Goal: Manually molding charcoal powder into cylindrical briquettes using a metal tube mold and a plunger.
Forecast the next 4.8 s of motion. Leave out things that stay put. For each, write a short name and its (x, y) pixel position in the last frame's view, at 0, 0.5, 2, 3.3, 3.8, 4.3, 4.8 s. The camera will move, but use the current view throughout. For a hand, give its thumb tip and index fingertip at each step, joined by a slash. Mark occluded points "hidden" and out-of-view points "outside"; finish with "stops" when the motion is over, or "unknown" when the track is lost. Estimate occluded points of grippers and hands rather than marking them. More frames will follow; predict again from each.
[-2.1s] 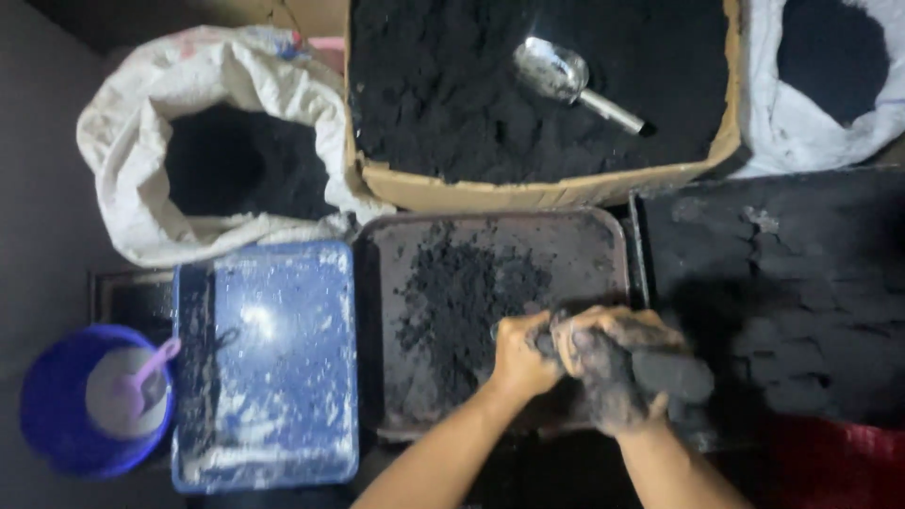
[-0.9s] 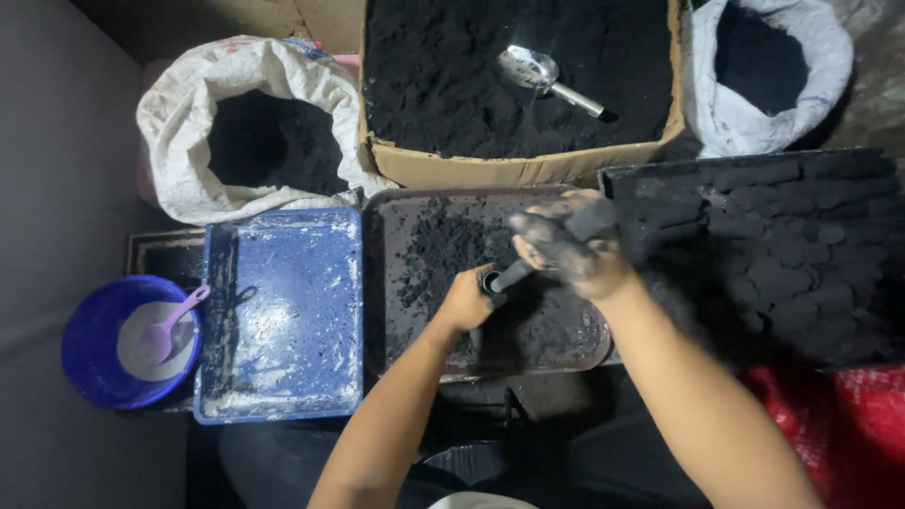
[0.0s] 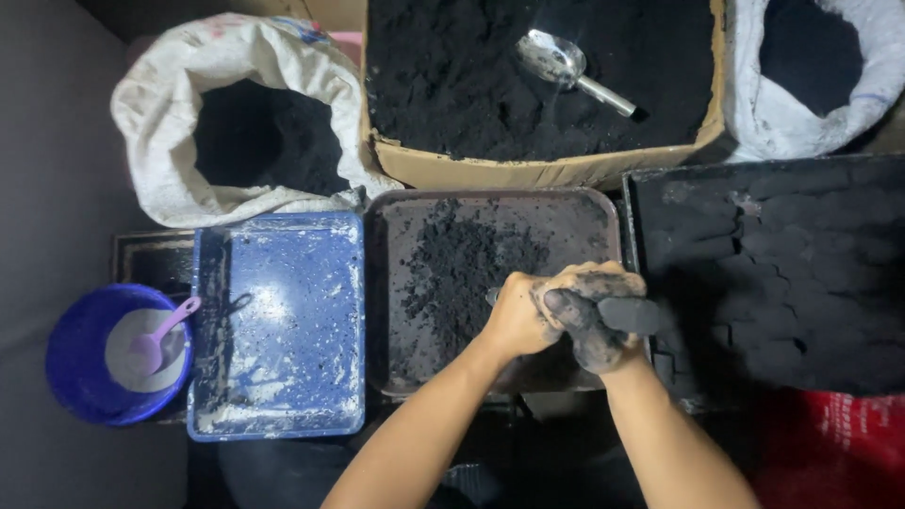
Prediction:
metal tube mold: (521, 292) (535, 276) (531, 293) (503, 328) (509, 317) (529, 303) (523, 293)
dark plunger rod: (587, 310) (594, 288) (573, 282) (565, 382) (559, 330) (587, 297) (572, 276)
left hand: (582, 302)/(561, 312) (573, 281)/(547, 297) (561, 300)/(545, 297) (507, 341)/(500, 302) (533, 326)/(512, 282) (553, 318)/(542, 316) (541, 311)/(536, 280)
right hand: (543, 302)/(560, 327) (605, 274)/(596, 296) (541, 264)/(561, 257) (520, 342)/(523, 360) (520, 294)/(532, 304) (542, 261)/(554, 270) (541, 272)/(549, 256)

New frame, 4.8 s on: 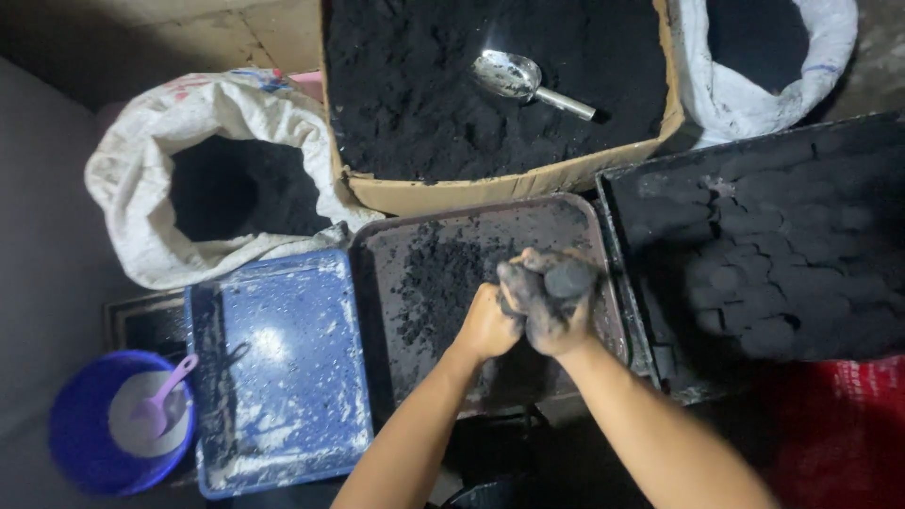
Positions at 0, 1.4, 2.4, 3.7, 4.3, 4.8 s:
metal tube mold: (511, 307) (487, 342) (492, 321) (433, 336) (447, 321) (518, 279)
dark plunger rod: (552, 287) (510, 348) (540, 295) (578, 419) (573, 377) (615, 358)
left hand: (530, 322)/(521, 293) (500, 339)/(497, 321) (501, 325)/(495, 301) (404, 307)/(433, 310) (430, 299)/(458, 313) (503, 261)/(519, 267)
right hand: (521, 286)/(527, 271) (467, 306)/(480, 323) (582, 265)/(568, 267) (552, 452)/(556, 438) (563, 442)/(557, 414) (626, 410)/(613, 406)

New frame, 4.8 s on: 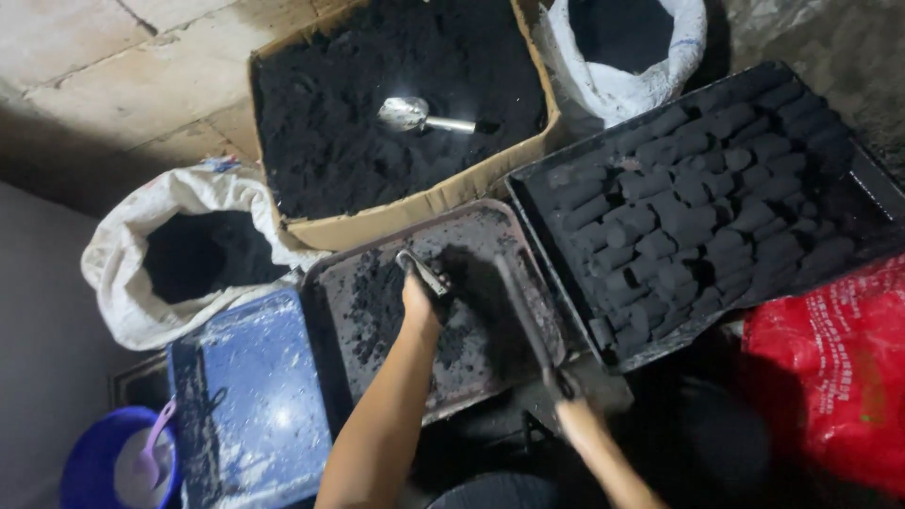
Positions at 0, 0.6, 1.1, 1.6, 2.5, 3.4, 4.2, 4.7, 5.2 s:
metal tube mold: (426, 274) (463, 233) (466, 239) (474, 238) (472, 240) stops
dark plunger rod: (532, 328) (522, 329) (525, 332) (524, 328) (524, 331) (516, 338) (511, 342) (513, 345) (517, 347)
left hand: (404, 260)/(427, 265) (462, 212)/(479, 229) (481, 231)/(483, 242) (491, 234)/(492, 242) (490, 234)/(487, 246) (482, 243)/(482, 257) (485, 240)/(483, 247) (488, 237)/(485, 241) (486, 238)/(479, 245)
right hand: (546, 373)/(544, 374) (558, 390)/(563, 381) (567, 385)/(561, 385) (562, 380)/(548, 385) (554, 388)/(549, 387) (543, 387)/(539, 408) (543, 395)/(538, 420) (532, 393)/(533, 415) (538, 389)/(536, 399)

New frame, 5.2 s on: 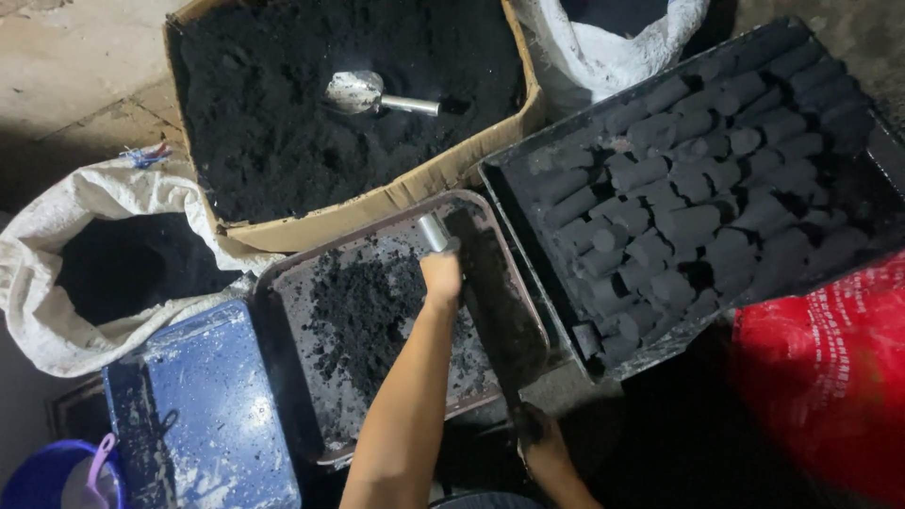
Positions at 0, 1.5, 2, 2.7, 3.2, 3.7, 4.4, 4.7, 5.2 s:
metal tube mold: (437, 240) (478, 286) (428, 342) (307, 322) (330, 346) stops
dark plunger rod: (495, 356) (504, 353) (489, 411) (457, 375) (447, 355) (452, 362) stops
small charcoal lump: hidden hidden (465, 267) (465, 267) (465, 267) (463, 275) (418, 300) hidden hidden
left hand: (458, 238)/(451, 243) (496, 312)/(494, 321) (442, 347)/(443, 361) (312, 336)/(294, 339) (335, 379)/(296, 374) (338, 403)/(303, 391) (342, 400)/(310, 385) (343, 400)/(312, 386) (348, 397)/(319, 384)
right hand: (516, 408)/(515, 415) (522, 395)/(519, 408) (489, 433)/(500, 418) (489, 445)/(492, 427) (464, 423)/(470, 384) (437, 291)/(459, 256) (400, 296)/(397, 288) (424, 249)/(447, 248) (432, 241)/(437, 238)

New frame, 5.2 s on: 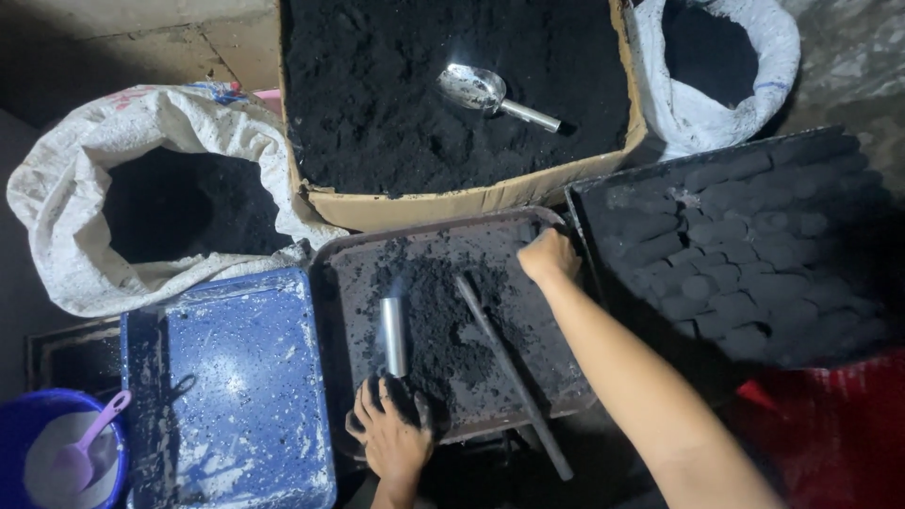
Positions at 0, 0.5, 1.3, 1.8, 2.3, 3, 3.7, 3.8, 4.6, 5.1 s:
metal tube mold: (394, 336) (394, 336) (394, 336) (394, 336) (394, 336) (394, 336) (394, 336) (394, 336) (392, 321) (511, 279)
dark plunger rod: (513, 378) (513, 378) (513, 378) (513, 378) (513, 378) (515, 380) (569, 331) (589, 321) (576, 322) (576, 322)
cylindrical charcoal briquette: (534, 232) (540, 232) (623, 184) (614, 188) (611, 185) (612, 201) stops
left hand: (419, 396)/(383, 377) (418, 397)/(383, 377) (423, 396)/(385, 376) (422, 393)/(387, 374) (421, 393)/(385, 375) (420, 395)/(379, 378) (422, 403)/(379, 385) (423, 398)/(378, 382) (410, 356)/(385, 349) (510, 318)/(504, 303)
right hand: (535, 254)/(533, 253) (546, 253)/(544, 246) (634, 197)/(631, 203) (631, 196)/(629, 202) (639, 193)/(638, 204) (512, 338)/(521, 356) (553, 368)/(571, 344) (564, 352)/(575, 348) (481, 293)/(502, 268) (494, 395)/(494, 348)

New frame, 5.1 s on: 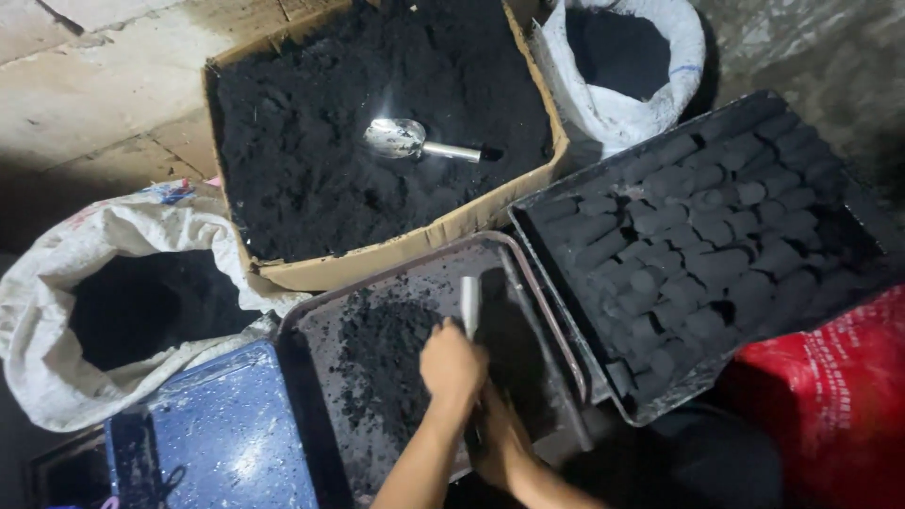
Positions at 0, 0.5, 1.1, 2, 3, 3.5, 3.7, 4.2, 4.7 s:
metal tube mold: (470, 310) (509, 314) stops
pile of damp charcoal powder: (396, 361) (412, 376) (399, 365) (388, 380) (395, 393) (388, 356) (388, 353) (384, 392) (383, 353)
left hand: (465, 352)/(458, 337) (444, 452)/(401, 392) (398, 411)/(379, 343) (386, 357)/(370, 325) (365, 399)/(360, 376) (381, 344)/(383, 332) (378, 346)/(378, 342) (370, 415)/(350, 387) (364, 347)/(369, 333)
right hand: (468, 431)/(459, 383) (467, 461)/(471, 388) (421, 389)/(393, 340) (389, 380)/(375, 330) (416, 437)/(406, 354) (398, 381)/(397, 332) (399, 359)/(408, 328) (410, 450)/(399, 372) (402, 378)/(395, 331)

